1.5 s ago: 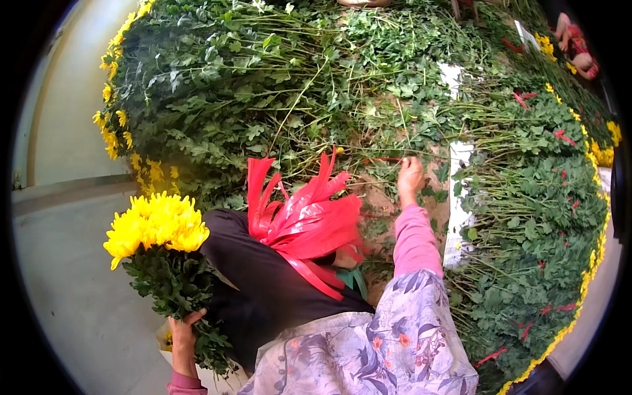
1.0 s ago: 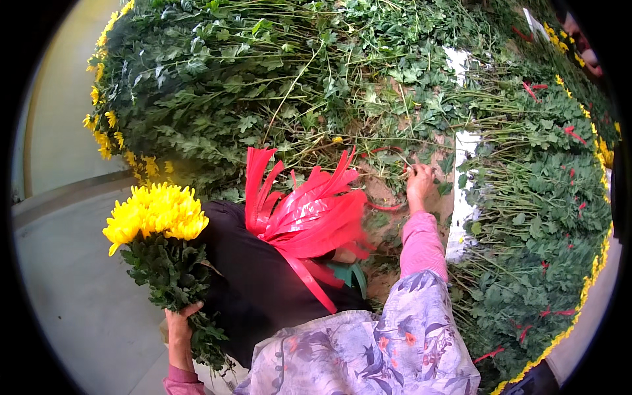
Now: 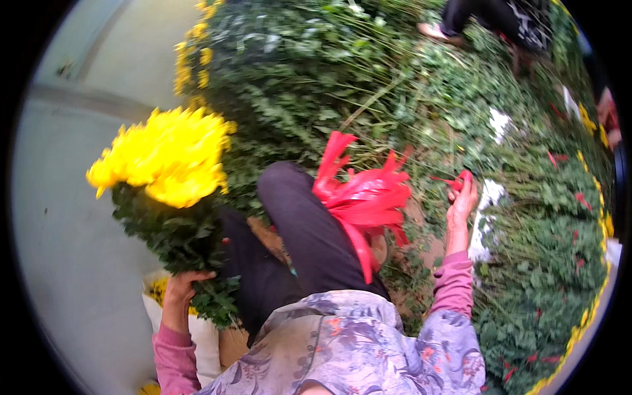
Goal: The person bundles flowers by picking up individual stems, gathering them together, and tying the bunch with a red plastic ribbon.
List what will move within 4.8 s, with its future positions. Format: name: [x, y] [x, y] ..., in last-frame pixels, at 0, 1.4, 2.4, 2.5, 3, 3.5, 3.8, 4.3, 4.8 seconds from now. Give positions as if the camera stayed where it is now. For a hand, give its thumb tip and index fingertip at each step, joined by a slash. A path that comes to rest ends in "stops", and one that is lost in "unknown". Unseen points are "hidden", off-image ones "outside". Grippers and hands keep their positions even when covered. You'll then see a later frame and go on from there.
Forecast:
large yellow chrysanthemum bouquet: [176, 227] [249, 261] [254, 269] [257, 269] [241, 262] [239, 258] [241, 260] [259, 257] [253, 255]
red plastic ribbon: [457, 182] [234, 239] [287, 251] [282, 258] [241, 226] [235, 216] [235, 219] [233, 208] [234, 208]
left hand: [213, 276]/[211, 243] [282, 248]/[271, 238] [284, 247]/[275, 237] [287, 247]/[278, 233] [274, 252]/[267, 241] [263, 254]/[253, 244] [228, 236]/[214, 217] [288, 278]/[292, 267] [270, 251]/[259, 238]
right hand: [461, 176]/[457, 174] [222, 204]/[238, 217] [284, 237]/[290, 234] [262, 233]/[271, 231] [236, 216]/[235, 221] [235, 212]/[235, 219] [232, 213]/[234, 219] [229, 214]/[233, 221] [228, 218]/[231, 224]

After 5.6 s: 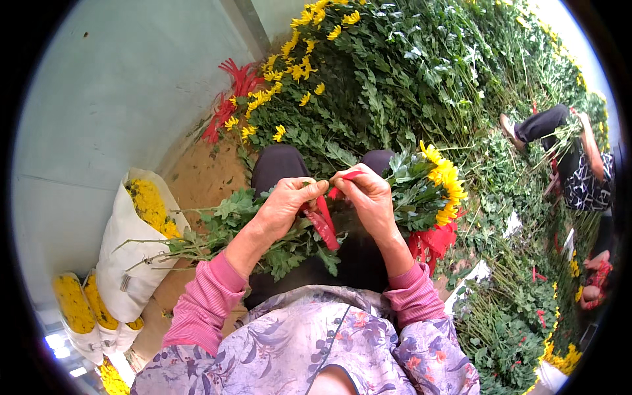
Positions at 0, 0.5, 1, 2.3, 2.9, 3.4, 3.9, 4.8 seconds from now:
large yellow chrysanthemum bouquet: [316, 217] [315, 213] [315, 213] [316, 212] [318, 216] [319, 224] [311, 226] [305, 228]
red plastic ribbon: [325, 205] [333, 191] [323, 194] [329, 196] [319, 193] [330, 209] [326, 198] [334, 211]
left hand: [325, 182]/[324, 195] [333, 186]/[334, 192] [318, 182]/[322, 188] [325, 186]/[324, 175] [313, 168]/[310, 187] [332, 232]/[338, 216] [324, 209]/[328, 211] [335, 208]/[328, 202]
right hand: [340, 182]/[336, 182] [350, 180]/[345, 178] [333, 202]/[334, 191] [337, 187]/[335, 186] [333, 238]/[340, 233] [343, 213]/[347, 213] [354, 211]/[349, 209] [342, 201]/[341, 191]

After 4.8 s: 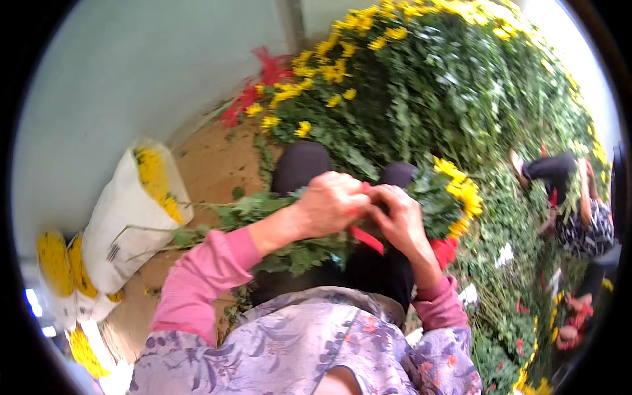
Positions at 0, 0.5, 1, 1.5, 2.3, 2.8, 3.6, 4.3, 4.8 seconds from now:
large yellow chrysanthemum bouquet: [331, 227] [326, 214] [343, 221] [320, 231] [322, 214] [461, 212] [485, 377] hidden hidden
red plastic ribbon: [363, 215] [368, 218] [371, 235] [371, 235] [348, 225] [428, 225] [482, 389] hidden hidden
left hand: [365, 212]/[359, 205] [368, 247]/[358, 240] [185, 246]/[171, 216] [187, 252]/[181, 254] [163, 195]/[168, 192] [224, 124]/[228, 115] [328, 94]/[334, 93] [328, 132]/[328, 128] [346, 198]/[349, 186]
right hand: [371, 206]/[372, 197] [389, 202]/[387, 194] [399, 203]/[392, 197] [400, 200]/[393, 195] [370, 221]/[371, 197] [439, 205]/[439, 202] outside [501, 290]/[506, 283] [379, 190]/[391, 171]

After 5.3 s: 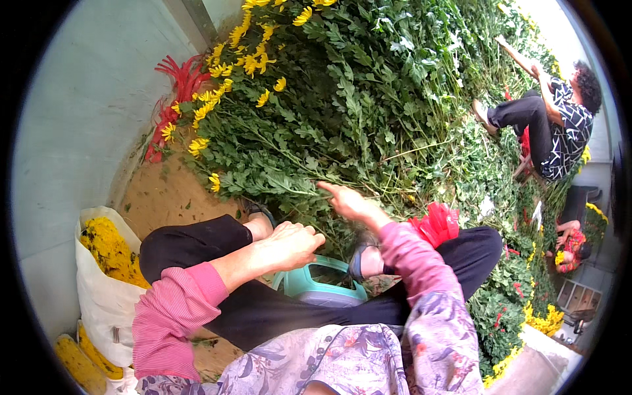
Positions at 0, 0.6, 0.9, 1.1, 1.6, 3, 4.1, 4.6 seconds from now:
small yellow chrysanthemum bunch: [281, 185] [311, 163] [285, 136] [254, 123] [205, 149] [256, 125] [199, 101] [226, 111]
left hand: [313, 261]/[313, 244] [300, 155]/[309, 171] [254, 112]/[262, 117] [208, 102]/[218, 102] [170, 124]/[185, 120] [266, 136]/[262, 132] [189, 102]/[219, 95] [268, 122]/[263, 106]
right hand: [334, 200]/[323, 183] [374, 212]/[372, 195] [429, 189]/[424, 176] [458, 199]/[457, 197] [397, 195]/[396, 190] [306, 159]/[305, 145] [327, 106]/[350, 89] [362, 134]/[357, 134]

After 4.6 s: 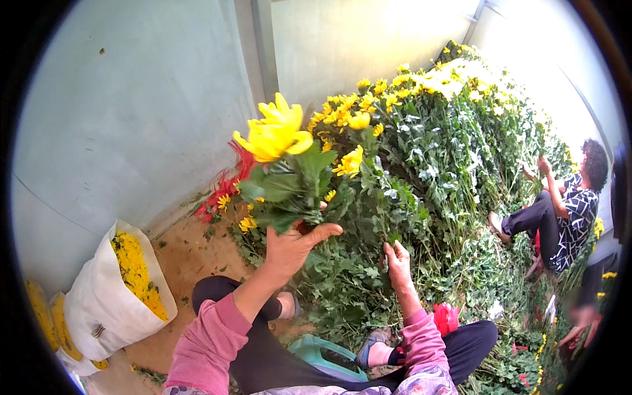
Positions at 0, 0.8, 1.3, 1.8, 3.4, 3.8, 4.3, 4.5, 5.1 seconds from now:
small yellow chrysanthemum bunch: [301, 212] [306, 203] [291, 201] [296, 195] [220, 233] [225, 233] [247, 229] [236, 230] [214, 228]
yellow chrysanthemum stem: [375, 197] [351, 234] [356, 185] [329, 190] hidden hidden hidden hidden hidden
yellow chrysanthemum stem: hidden hidden hidden hidden [304, 241] [322, 271] hidden hidden hidden
yellow chrysanthemum stem: hidden hidden hidden hidden hidden hidden [340, 211] [325, 228] hidden
left hand: [328, 227]/[325, 215] [328, 220]/[329, 215] [321, 197]/[322, 199] [310, 197]/[307, 194] [213, 212]/[235, 226] [226, 213]/[241, 219] [257, 216]/[264, 211] [246, 217]/[254, 210] [221, 219]/[233, 219]
right hand: [385, 245]/[381, 244] [352, 259]/[351, 248] [375, 214]/[378, 207] [330, 247]/[332, 240] [321, 277]/[330, 261] [348, 269]/[351, 258] [358, 240]/[357, 231] [336, 253]/[337, 244] [324, 263]/[328, 260]

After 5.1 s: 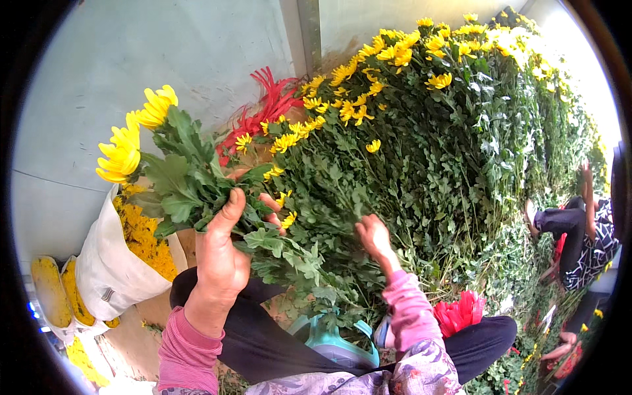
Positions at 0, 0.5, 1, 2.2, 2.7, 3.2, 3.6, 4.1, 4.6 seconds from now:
small yellow chrysanthemum bunch: [222, 202] [210, 208] [206, 210] [188, 217] [192, 214] [221, 212] [228, 207] [240, 204] [233, 202]
yellow chrysanthemum stem: hidden [406, 179] [402, 159] [434, 195] stops
handful of leafy chrysanthemum stems: hidden hidden hidden [312, 214] [334, 207] [403, 202] [395, 199] [397, 192] [390, 192]
left hand: [232, 190]/[252, 186] [208, 191]/[236, 189] [203, 191]/[229, 185] [184, 198]/[214, 199] [186, 195]/[219, 197] [213, 183]/[241, 186] [225, 177]/[244, 181] [242, 172]/[263, 177] [227, 173]/[252, 176]
right hand: [358, 226]/[362, 222] [425, 243]/[425, 238] [420, 230]/[421, 222] [339, 237]/[349, 210] [356, 243]/[362, 222] [420, 236]/[428, 221] [408, 224]/[412, 220] [409, 213]/[412, 202] [362, 229]/[372, 220]

